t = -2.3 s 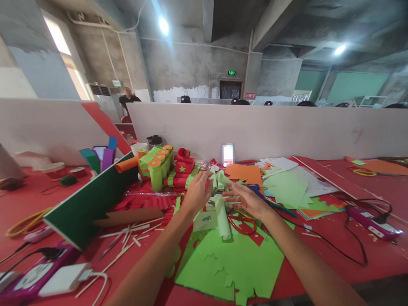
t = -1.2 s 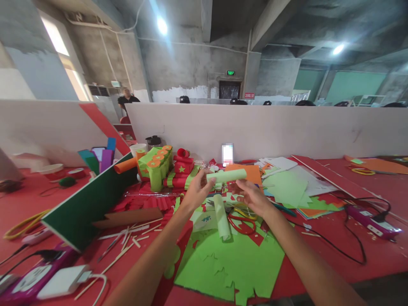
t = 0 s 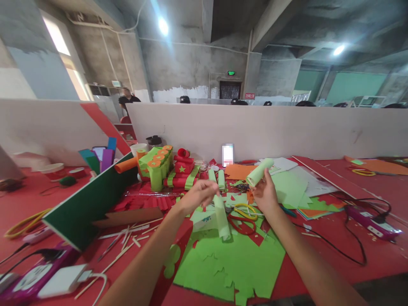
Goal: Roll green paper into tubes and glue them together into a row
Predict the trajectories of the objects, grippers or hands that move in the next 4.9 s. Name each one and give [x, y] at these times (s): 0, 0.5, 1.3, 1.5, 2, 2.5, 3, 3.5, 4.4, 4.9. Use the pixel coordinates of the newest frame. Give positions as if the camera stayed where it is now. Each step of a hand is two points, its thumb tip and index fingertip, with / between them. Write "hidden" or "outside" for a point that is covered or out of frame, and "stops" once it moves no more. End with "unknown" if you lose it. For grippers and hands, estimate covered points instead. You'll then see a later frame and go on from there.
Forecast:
light green paper tube: [259, 173] [239, 180] [222, 188] [223, 187] [225, 188] [229, 187] [229, 188] [222, 192] [207, 184] [210, 186]
blue hot glue gun: [254, 190] [254, 190] [254, 190] [254, 190] [254, 190] [254, 190] [254, 190] [254, 190] [254, 188] [254, 172]
left hand: [219, 186]/[219, 197] [202, 172]/[205, 168] [223, 184]/[222, 180] [224, 186]/[223, 181] [224, 187]/[224, 183] [227, 189]/[231, 187] [232, 197]/[230, 185] [224, 186]/[226, 187] [209, 178]/[208, 180] [213, 179]/[212, 180]
right hand: [265, 169]/[259, 172] [244, 177]/[240, 181] [227, 194]/[227, 191] [227, 193]/[227, 189] [228, 191]/[225, 186] [229, 188]/[227, 187] [229, 188]/[228, 186] [226, 193]/[225, 183] [254, 189]/[262, 197] [259, 175]/[259, 179]

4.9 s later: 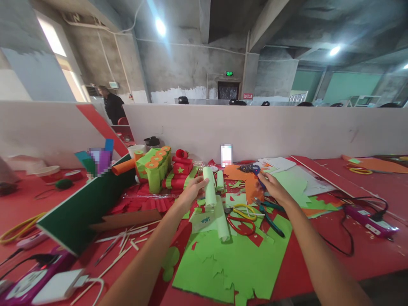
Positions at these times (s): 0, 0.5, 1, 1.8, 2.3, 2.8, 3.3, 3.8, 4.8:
light green paper tube: [209, 187] [218, 195] [219, 196] [219, 194] [218, 194] [218, 194] [216, 190] [216, 192] [211, 185]
blue hot glue gun: [252, 172] [251, 176] [249, 176] [249, 177] [248, 177] [248, 178] [245, 184] [246, 181] [243, 186]
left hand: [212, 180]/[211, 180] [220, 186]/[220, 182] [221, 187]/[223, 181] [220, 186]/[221, 181] [220, 187]/[220, 180] [220, 186]/[220, 180] [217, 183]/[216, 178] [218, 184]/[217, 179] [211, 179]/[211, 175]
right hand: [258, 175]/[258, 179] [252, 178]/[252, 186] [249, 177]/[252, 188] [246, 180]/[247, 188] [244, 181]/[250, 192] [244, 182]/[252, 194] [242, 189]/[248, 198] [242, 185]/[248, 194] [239, 192]/[240, 197]

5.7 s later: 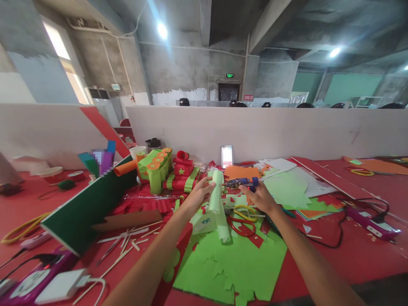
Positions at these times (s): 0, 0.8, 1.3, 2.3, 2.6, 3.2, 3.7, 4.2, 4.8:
light green paper tube: [216, 191] [217, 193] [213, 188] [204, 177] [202, 177] [207, 185] [203, 187] [201, 187] [200, 184]
blue hot glue gun: [245, 183] [246, 180] [247, 183] [255, 206] [255, 180] [256, 186] [253, 190] [253, 192] [253, 194]
left hand: [216, 184]/[216, 180] [217, 185]/[217, 180] [214, 182]/[213, 178] [201, 173]/[199, 172] [200, 172]/[198, 172] [207, 176]/[205, 175] [204, 177]/[201, 176] [202, 176]/[198, 175] [199, 175]/[196, 173]
right hand: [240, 187]/[245, 195] [241, 186]/[250, 195] [246, 187]/[247, 196] [259, 200]/[256, 206] [254, 193]/[257, 191] [259, 195]/[265, 197] [256, 196]/[260, 191] [213, 177]/[215, 176] [202, 179]/[207, 180]

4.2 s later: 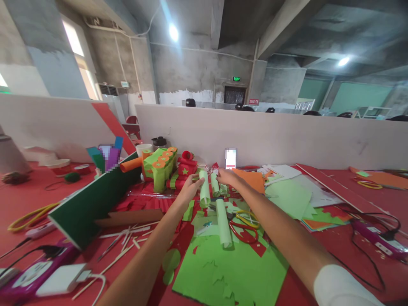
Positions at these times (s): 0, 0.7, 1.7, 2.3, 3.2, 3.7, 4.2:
light green paper tube: [205, 189] [204, 187] [207, 185] [214, 189] [214, 189] [217, 179] [219, 182]
light green paper tube: [223, 186] hidden [224, 176] [225, 186] [223, 188] [228, 181] [231, 181]
left hand: [206, 178]/[202, 177] [204, 177]/[201, 175] [209, 177]/[205, 172] [216, 182]/[213, 179] [217, 183]/[215, 179] [220, 189]/[219, 178] [222, 191]/[223, 178]
right hand: [216, 180]/[219, 178] [205, 181]/[210, 182] [224, 170]/[221, 174] [224, 185]/[223, 182] [222, 187]/[221, 182] [225, 192]/[223, 179] [226, 191]/[225, 179]

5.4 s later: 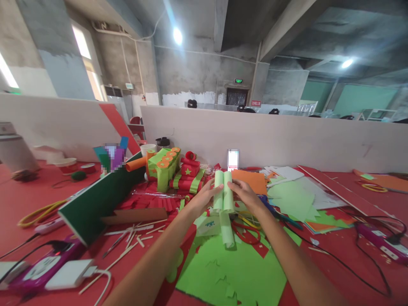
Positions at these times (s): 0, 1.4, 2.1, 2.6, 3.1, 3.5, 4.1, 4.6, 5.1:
light green paper tube: [219, 191] [201, 203] [204, 214] [208, 209] [209, 185] [207, 186] [209, 188] [210, 192] [209, 192]
light green paper tube: [228, 191] [209, 207] [214, 214] [217, 210] [216, 183] [214, 183] [216, 187] [218, 192] [218, 192]
blue hot glue gun: [265, 201] [265, 201] [265, 201] [264, 200] [263, 198] [264, 190] [260, 169] [254, 174] [251, 176]
left hand: [225, 185]/[223, 179] [209, 200]/[206, 187] [210, 202]/[209, 190] [214, 199]/[211, 189] [210, 177]/[214, 174] [207, 179]/[209, 178] [212, 179]/[214, 176] [215, 182]/[217, 178] [213, 182]/[216, 179]
right hand: [229, 183]/[224, 183] [221, 211]/[222, 202] [227, 199]/[229, 201] [240, 189]/[241, 192] [258, 200]/[266, 204] [264, 194]/[274, 200] [260, 174]/[253, 178] [247, 179]/[250, 187] [245, 180]/[251, 189]

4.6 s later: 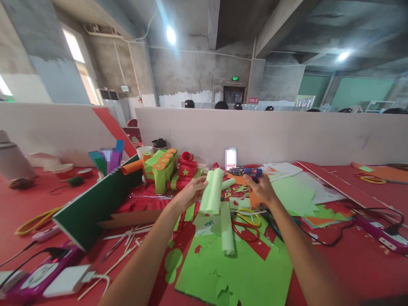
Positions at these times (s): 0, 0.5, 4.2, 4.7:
blue hot glue gun: [249, 173] [246, 174] [241, 178] [240, 179]
right hand: [243, 177]/[247, 185] [242, 178]/[248, 187] [239, 182]/[249, 193] [238, 183]/[248, 193]

